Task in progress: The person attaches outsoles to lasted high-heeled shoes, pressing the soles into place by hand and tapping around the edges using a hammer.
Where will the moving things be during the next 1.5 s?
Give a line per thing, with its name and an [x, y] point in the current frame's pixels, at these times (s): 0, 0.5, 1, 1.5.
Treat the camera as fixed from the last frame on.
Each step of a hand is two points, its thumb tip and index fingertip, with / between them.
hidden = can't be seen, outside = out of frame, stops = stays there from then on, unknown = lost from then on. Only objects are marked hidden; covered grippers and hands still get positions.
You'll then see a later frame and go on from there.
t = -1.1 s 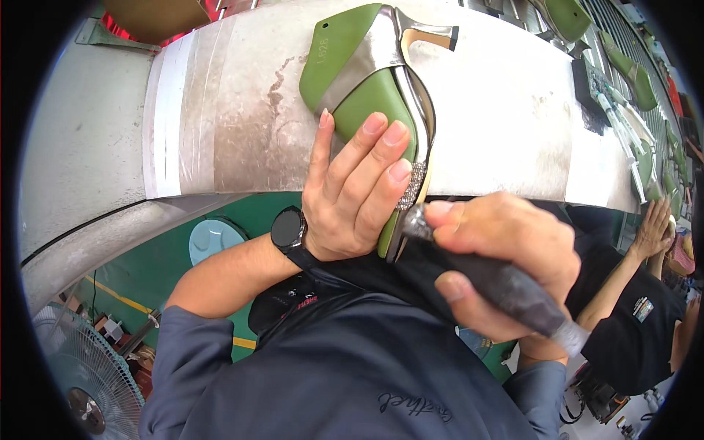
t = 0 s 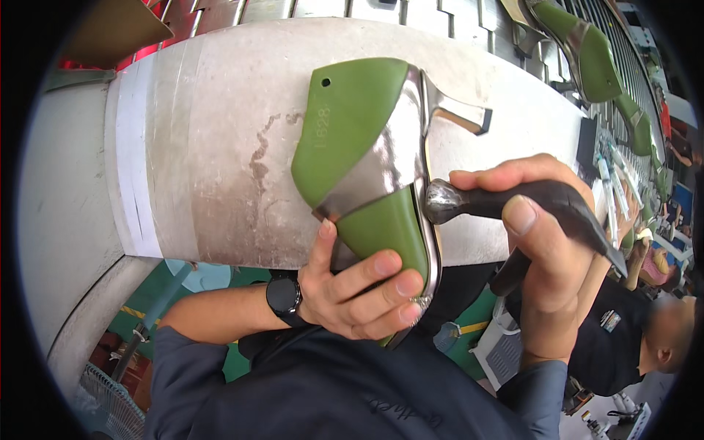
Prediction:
silver high-heeled shoe on green last: [376, 189] [388, 201] [373, 188] [380, 195]
dark cobbler's hammer: [528, 209] [538, 192] [550, 152] [509, 324]
left hand: [405, 305]/[418, 300] [413, 320]/[428, 308] [403, 287]/[413, 286] [408, 271]/[409, 271]
right hand: [520, 207]/[489, 178] [515, 208]/[490, 179] [503, 146]/[473, 138] [531, 338]/[521, 286]

